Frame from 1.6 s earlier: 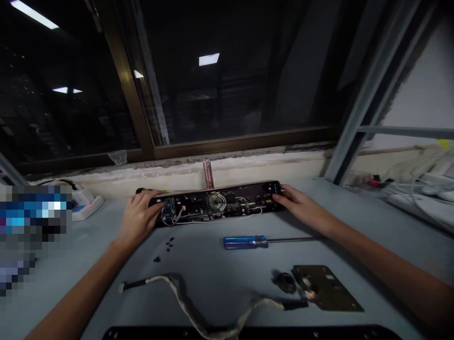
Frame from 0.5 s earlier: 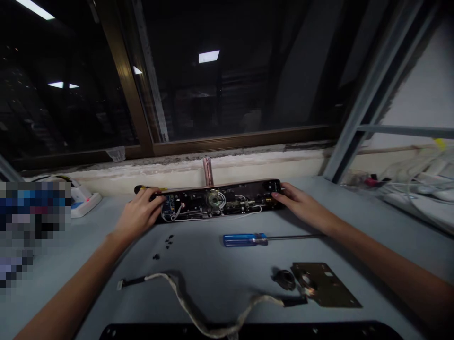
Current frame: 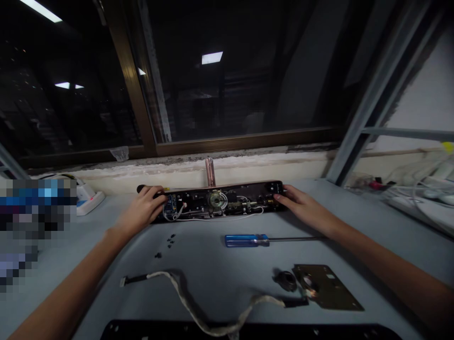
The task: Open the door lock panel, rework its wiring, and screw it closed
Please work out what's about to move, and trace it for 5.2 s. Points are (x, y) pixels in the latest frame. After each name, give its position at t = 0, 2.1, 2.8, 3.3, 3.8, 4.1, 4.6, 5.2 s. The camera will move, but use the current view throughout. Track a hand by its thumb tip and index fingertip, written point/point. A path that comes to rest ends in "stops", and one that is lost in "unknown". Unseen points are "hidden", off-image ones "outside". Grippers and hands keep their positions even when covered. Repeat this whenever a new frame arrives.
left hand: (164, 204)/(167, 203) (159, 205)/(158, 194) (149, 190)/(155, 194) (149, 190)/(154, 194) (152, 193)/(154, 196) (153, 194)/(154, 196) (160, 201)/(155, 194) (161, 204)/(160, 195)
right hand: (274, 195)/(270, 189) (164, 205)/(165, 204) (164, 208)/(161, 207) (163, 206)/(163, 206) (167, 207)/(168, 206) (168, 207)/(166, 205) (169, 212)/(172, 214) (256, 169)/(261, 176)

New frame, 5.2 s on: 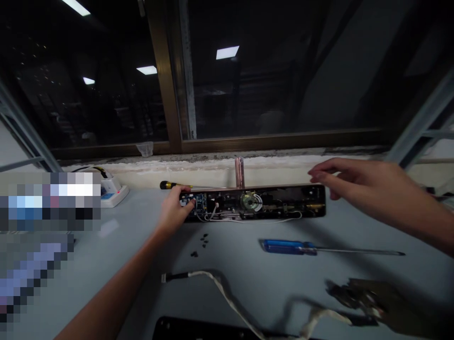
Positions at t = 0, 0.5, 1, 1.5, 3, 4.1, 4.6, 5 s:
white wrapped cable with connectors: (260, 334) (260, 334) (260, 334) (260, 334) (258, 249) (254, 221) (261, 239) (260, 227)
left hand: (192, 200)/(190, 192) (195, 198)/(189, 191) (194, 199)/(190, 190) (212, 209)/(211, 198) (188, 230)/(183, 234) (202, 215)/(202, 211) (197, 225)/(202, 225) (209, 198)/(211, 197)
right hand: (312, 169)/(310, 177) (365, 194)/(356, 195) (367, 193)/(359, 193) (360, 198)/(349, 197) (411, 237)/(321, 249) (331, 213)/(314, 212) (348, 224)/(328, 223) (344, 227)/(327, 225)

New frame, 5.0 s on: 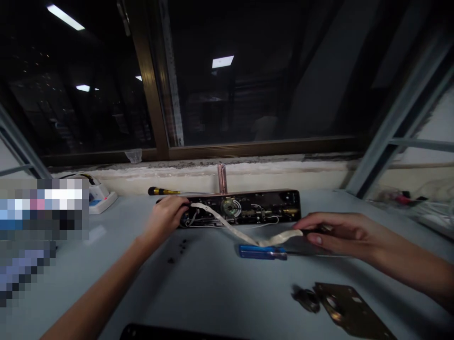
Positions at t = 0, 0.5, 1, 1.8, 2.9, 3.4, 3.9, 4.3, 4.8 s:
white wrapped cable with connectors: (238, 233) (225, 261) (219, 264) (219, 263) (222, 264) (220, 265) (220, 267) (220, 266) (211, 282)
left hand: (189, 205)/(191, 204) (185, 207)/(188, 209) (184, 205)/(186, 208) (184, 205)/(183, 209) (185, 205)/(187, 203) stops
right hand: (304, 233)/(294, 231) (288, 285)/(277, 282) (278, 290)/(267, 291) (278, 284)/(270, 288) (279, 284)/(268, 287) (279, 287)/(268, 289) (275, 285)/(265, 288) (277, 286)/(265, 287) (230, 222)/(226, 230)

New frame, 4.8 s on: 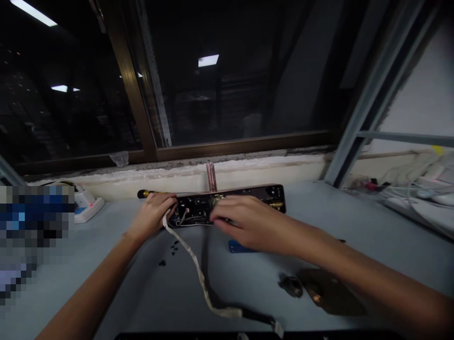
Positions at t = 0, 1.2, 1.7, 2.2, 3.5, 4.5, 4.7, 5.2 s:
white wrapped cable with connectors: (203, 281) (194, 282) (196, 282) (198, 282) (185, 283) stops
left hand: (175, 206)/(178, 205) (168, 205)/(175, 200) (166, 206)/(174, 203) (171, 201)/(178, 199) stops
right hand: (216, 222)/(214, 229) (173, 206)/(175, 209) (173, 202)/(172, 201) (175, 201)/(180, 202) (180, 206)/(180, 208) (178, 201)/(182, 203) stops

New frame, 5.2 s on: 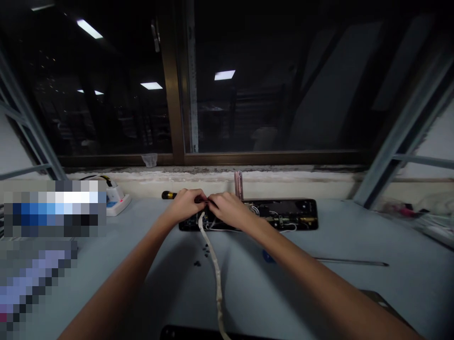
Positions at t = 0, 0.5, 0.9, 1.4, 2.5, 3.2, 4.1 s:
white wrapped cable with connectors: (219, 283) (219, 284) (219, 282) (218, 282) (216, 281) (211, 277) (213, 269)

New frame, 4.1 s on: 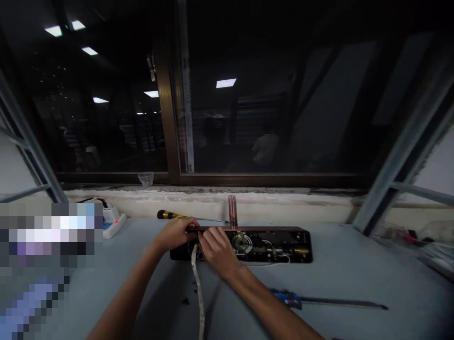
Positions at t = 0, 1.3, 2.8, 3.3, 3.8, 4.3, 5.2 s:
white wrapped cable with connectors: (201, 308) (200, 303) (247, 282) (219, 272) (200, 253) (291, 244) (275, 269)
left hand: (194, 234)/(198, 230) (194, 235)/(197, 229) (199, 233)/(205, 232) (185, 197)/(187, 203) (178, 182)/(181, 183) (231, 259)/(238, 273) (188, 228)/(200, 225)
right hand: (201, 239)/(199, 239) (202, 241)/(198, 237) (207, 234)/(202, 228) (225, 252)/(204, 267) (222, 317)/(224, 333) (267, 268)/(259, 268) (216, 268)/(211, 261)

